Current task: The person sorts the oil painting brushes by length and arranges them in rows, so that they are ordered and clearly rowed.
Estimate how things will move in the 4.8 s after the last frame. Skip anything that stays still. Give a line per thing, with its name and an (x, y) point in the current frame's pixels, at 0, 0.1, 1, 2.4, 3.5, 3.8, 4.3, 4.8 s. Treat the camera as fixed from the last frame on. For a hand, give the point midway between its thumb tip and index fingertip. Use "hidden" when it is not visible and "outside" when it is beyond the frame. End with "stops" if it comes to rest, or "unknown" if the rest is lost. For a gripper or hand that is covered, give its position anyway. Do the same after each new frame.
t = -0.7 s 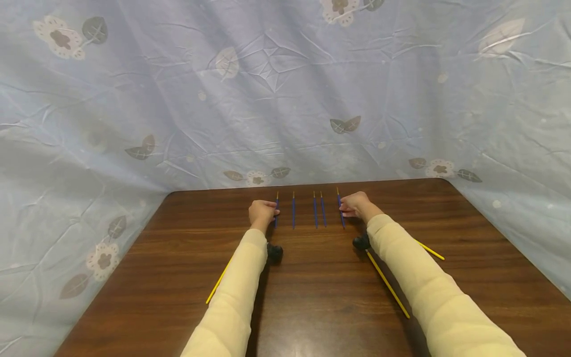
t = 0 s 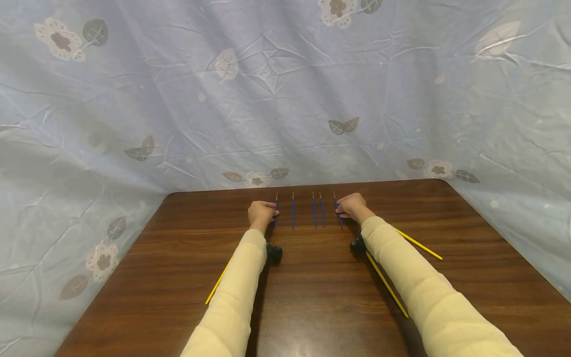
left hand: (276, 209) (276, 209) (276, 208) (274, 200) (248, 241) (247, 251) (248, 259) (248, 261)
right hand: (336, 207) (336, 208) (336, 207) (338, 197) (366, 228) (370, 240) (372, 256) (370, 262)

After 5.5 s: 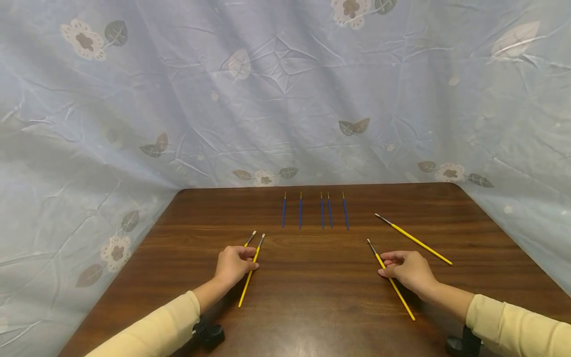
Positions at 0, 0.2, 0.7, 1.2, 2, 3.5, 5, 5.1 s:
long yellow paintbrush: (252, 270) (252, 270) (251, 270) (261, 266) (288, 270) (318, 277) stops
long yellow paintbrush: (391, 280) (391, 279) (391, 278) (385, 272) (354, 267) (343, 274) stops
left hand: (257, 258) (256, 258) (256, 257) (265, 252) (290, 256) (320, 263) stops
right hand: (378, 266) (378, 266) (380, 265) (373, 257) (345, 252) (335, 260) stops

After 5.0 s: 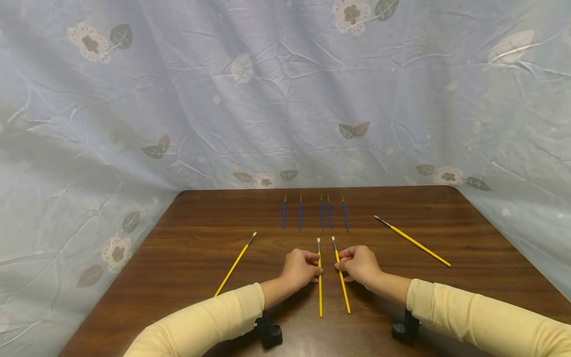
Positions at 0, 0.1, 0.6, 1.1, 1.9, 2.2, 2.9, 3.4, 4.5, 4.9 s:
left hand: (320, 264) (320, 264) (320, 264) (319, 262) (288, 252) (271, 245) (238, 241) (238, 248) (242, 254) (242, 254)
right hand: (336, 262) (336, 262) (336, 262) (336, 261) (350, 247) (363, 238) (392, 223) (404, 222) (401, 233) (401, 234)

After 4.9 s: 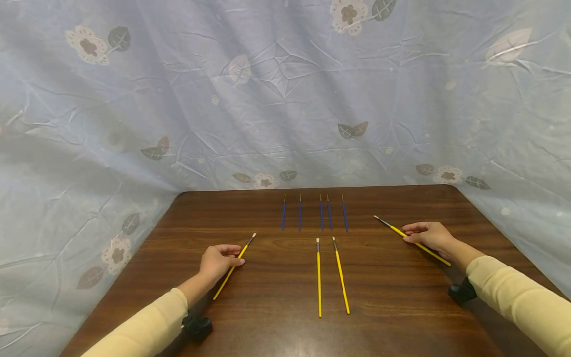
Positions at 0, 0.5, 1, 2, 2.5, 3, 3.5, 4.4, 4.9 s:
long yellow paintbrush: (235, 266) (232, 266) (236, 258) (252, 245) (260, 248) (268, 251) (275, 258) (283, 262) (284, 264)
long yellow paintbrush: (412, 240) (412, 240) (411, 237) (401, 235) (388, 244) (378, 259) (368, 272) (363, 274) (363, 275)
left hand: (242, 255) (241, 255) (240, 251) (249, 243) (260, 247) (268, 250) (276, 256) (284, 264) (285, 265)
right hand: (400, 233) (400, 234) (401, 233) (391, 228) (379, 235) (370, 250) (362, 262) (357, 265) (357, 266)

